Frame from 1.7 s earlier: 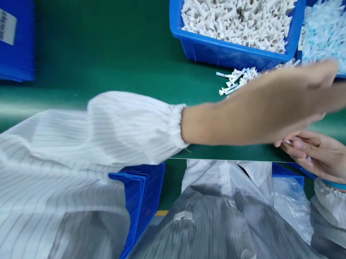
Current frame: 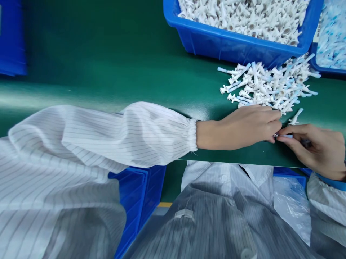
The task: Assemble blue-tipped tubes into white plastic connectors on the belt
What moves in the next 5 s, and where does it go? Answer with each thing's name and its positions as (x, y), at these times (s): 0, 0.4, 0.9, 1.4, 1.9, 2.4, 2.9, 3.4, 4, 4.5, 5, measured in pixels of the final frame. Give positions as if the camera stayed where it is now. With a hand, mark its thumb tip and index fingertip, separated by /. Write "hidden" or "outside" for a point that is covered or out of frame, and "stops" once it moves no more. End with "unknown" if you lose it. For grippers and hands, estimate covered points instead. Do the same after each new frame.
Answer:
blue-tipped tube: (288, 136) (286, 135) hidden hidden hidden (301, 137) (288, 138) hidden hidden hidden hidden
left hand: (273, 135)/(266, 131) (275, 134)/(267, 131) (275, 133)/(269, 132) (276, 132)/(269, 132) (277, 132)/(270, 132) (277, 132)/(271, 132) (274, 128)/(268, 132) (277, 132)/(266, 134) (275, 132)/(266, 135) (269, 126)/(266, 135) (267, 132)/(264, 136)
right hand: (278, 136)/(279, 137) (279, 134)/(279, 136) (294, 132)/(299, 140) unknown

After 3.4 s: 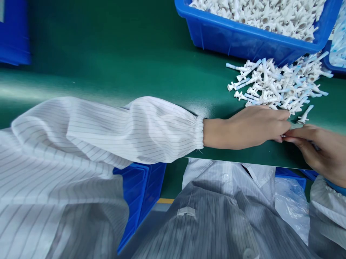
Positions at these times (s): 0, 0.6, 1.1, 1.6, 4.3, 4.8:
blue-tipped tube: hidden hidden hidden hidden (337, 109) (332, 115)
left hand: (282, 132)/(270, 134) (280, 132)/(270, 135) (274, 126)/(270, 135) (272, 132)/(268, 136) outside/(258, 1) (308, 106)/(287, 106)
right hand: (295, 137)/(281, 141) (296, 142)/(278, 141) (298, 152)/(272, 140) (309, 139)/(283, 145) (342, 102)/(330, 111) (330, 116)/(327, 115)

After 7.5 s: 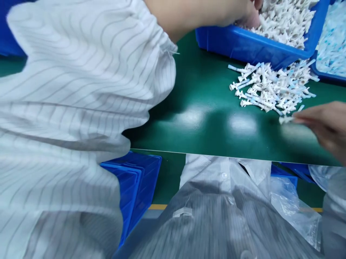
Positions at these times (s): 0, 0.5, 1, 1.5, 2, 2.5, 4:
blue-tipped tube: hidden hidden (317, 131) (300, 131) (320, 140) (295, 138) hidden

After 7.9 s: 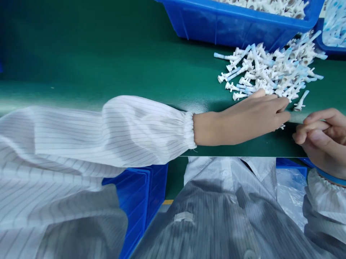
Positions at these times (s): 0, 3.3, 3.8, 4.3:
white plastic connector: (282, 127) hidden (296, 120) hidden
left hand: (271, 118)/(272, 124) (272, 123)/(275, 128) (290, 125)/(281, 127) (312, 8)/(279, 37)
right hand: (308, 134)/(305, 120) (296, 140)/(281, 138) (308, 125)/(303, 116) (317, 118)/(304, 108)

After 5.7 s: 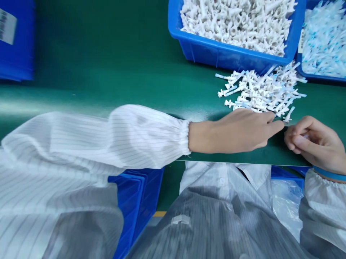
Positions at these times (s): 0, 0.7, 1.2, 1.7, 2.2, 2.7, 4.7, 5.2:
left hand: (265, 130)/(266, 129) (264, 133)/(270, 132) (265, 134)/(270, 134) (266, 134)/(271, 136) (264, 133)/(269, 137) (266, 134)/(269, 138) unknown
right hand: (289, 139)/(293, 139) (276, 139)/(276, 137) (273, 139)/(276, 138) (279, 141)/(280, 141) (283, 140)/(279, 140) (286, 139)/(277, 141) (290, 137)/(281, 134) (287, 141)/(286, 140)

